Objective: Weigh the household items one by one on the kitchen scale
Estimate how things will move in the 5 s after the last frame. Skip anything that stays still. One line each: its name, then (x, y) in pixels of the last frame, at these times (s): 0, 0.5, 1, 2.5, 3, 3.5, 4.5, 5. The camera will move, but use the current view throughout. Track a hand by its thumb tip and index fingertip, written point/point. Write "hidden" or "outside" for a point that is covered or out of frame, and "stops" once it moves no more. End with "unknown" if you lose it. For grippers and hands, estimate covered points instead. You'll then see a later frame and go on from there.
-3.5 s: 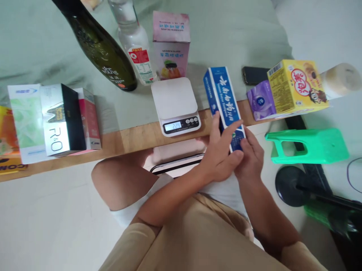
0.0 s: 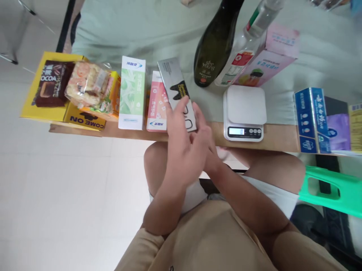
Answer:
silver and black R&O toothpaste box: hidden (264, 108) (272, 102) (272, 103) (337, 109) (353, 119) (342, 120) (336, 122)

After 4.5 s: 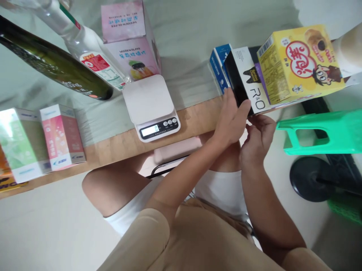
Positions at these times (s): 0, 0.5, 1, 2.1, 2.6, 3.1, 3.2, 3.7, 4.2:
pink and white toothpaste box: (62, 137) (62, 137) (62, 137) (61, 132) (137, 110) (139, 104) stops
right hand: (249, 128)/(255, 117) (242, 133)/(246, 127) (129, 160)/(128, 149) (73, 170)/(60, 140) (147, 153)/(149, 122) (148, 139)/(148, 113) (147, 139)/(146, 113) (193, 120)/(187, 119) (191, 119)/(187, 123)

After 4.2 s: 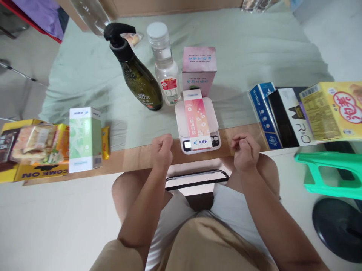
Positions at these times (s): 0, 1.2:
pink and white toothpaste box: (197, 120) (311, 115)
left hand: (170, 137)/(161, 150) outside/(322, 130)
right hand: (239, 138)/(231, 141) (340, 160)/(324, 137)

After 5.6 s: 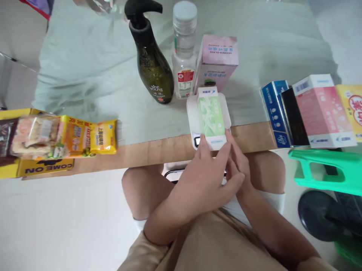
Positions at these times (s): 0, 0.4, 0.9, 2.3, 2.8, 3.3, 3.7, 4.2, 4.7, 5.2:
green and white toothpaste box: (212, 117) (212, 115) (212, 115) (344, 108) (355, 100) (349, 103) stops
yellow soap packet: (104, 137) (104, 137) (104, 137) (104, 137) (104, 137) (104, 137) (104, 137) (102, 141) (142, 135) (217, 118)
left hand: (241, 174)/(233, 146) (188, 137)/(184, 143) (190, 142)/(176, 147) outside outside (318, 177)/(311, 168) (116, 165)/(116, 167) (92, 164)/(93, 150) (118, 154)/(126, 141) (211, 126)/(211, 114)
right hand: (220, 153)/(225, 130) (252, 141)/(243, 136) (248, 140)/(239, 143) outside unknown

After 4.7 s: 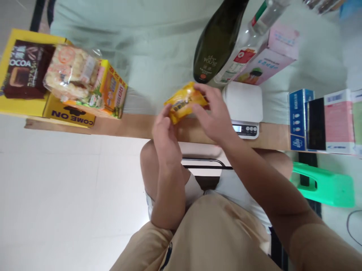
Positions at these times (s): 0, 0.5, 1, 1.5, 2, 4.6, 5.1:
yellow soap packet: (186, 102) (259, 104) (253, 102) (253, 102) (253, 102) outside outside
left hand: (164, 114)/(169, 105) (268, 106)/(263, 97) (208, 105)/(211, 115) (219, 112)/(216, 127) (217, 109)/(212, 127) outside/(351, 101) (301, 128)/(275, 101)
right hand: (188, 103)/(190, 87) (268, 110)/(265, 99) (285, 121)/(273, 119) (290, 122)/(274, 127) (281, 122)/(271, 127) outside unknown

